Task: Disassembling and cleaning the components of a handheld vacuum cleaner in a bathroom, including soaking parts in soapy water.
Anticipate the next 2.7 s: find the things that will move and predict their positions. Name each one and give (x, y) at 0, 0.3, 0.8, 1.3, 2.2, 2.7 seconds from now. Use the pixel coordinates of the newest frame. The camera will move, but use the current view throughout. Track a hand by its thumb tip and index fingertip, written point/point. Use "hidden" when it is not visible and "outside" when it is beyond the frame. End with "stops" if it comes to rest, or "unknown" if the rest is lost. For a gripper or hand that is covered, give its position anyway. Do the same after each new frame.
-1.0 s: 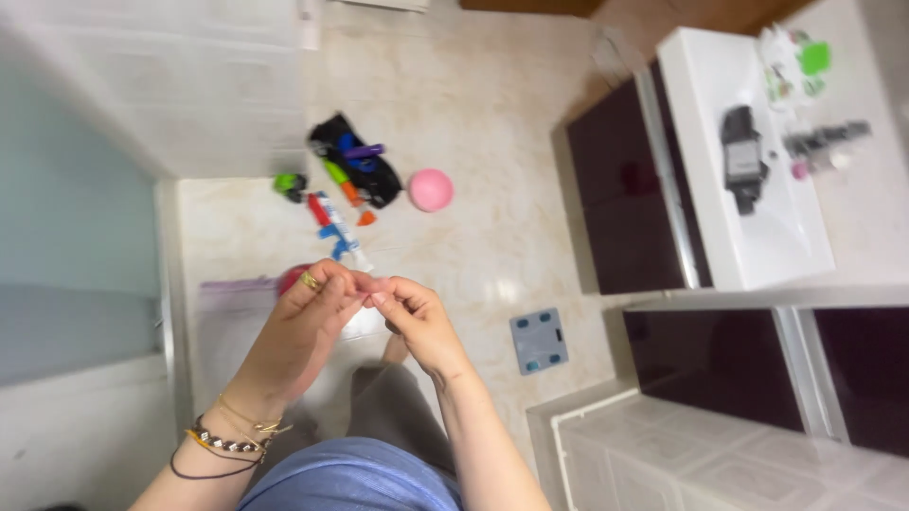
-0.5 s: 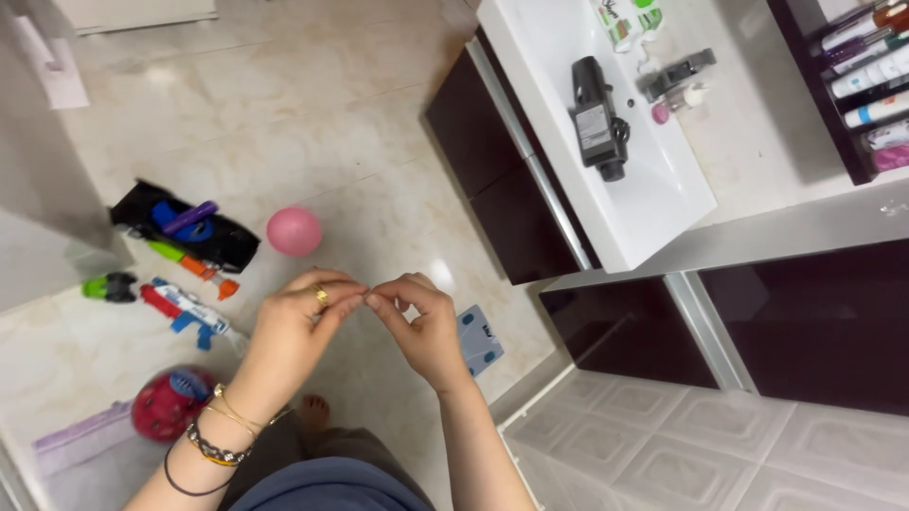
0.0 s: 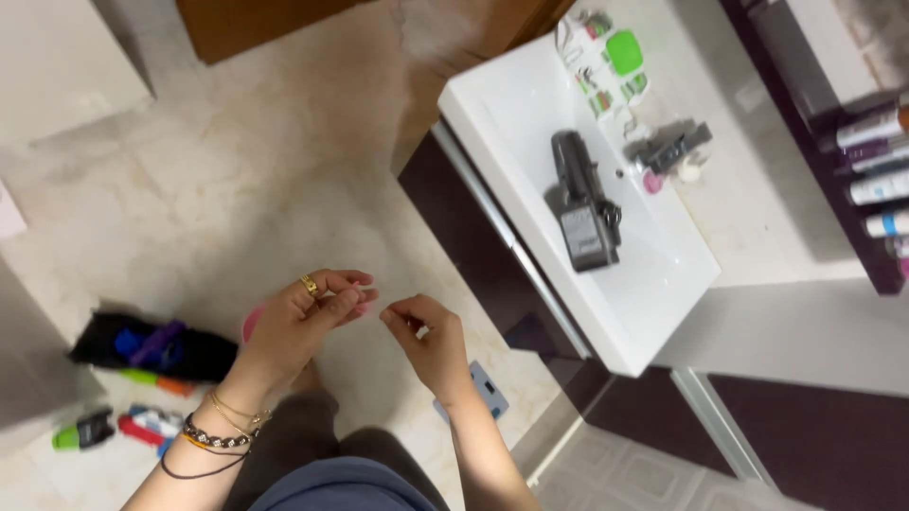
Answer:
tiny scrap of debris: (358, 292) (394, 155) outside outside hidden hidden
left hand: (352, 297)/(366, 291) (388, 155)/(387, 160) outside outside outside outside
right hand: (385, 317)/(389, 313) (379, 172)/(392, 129) outside outside outside outside

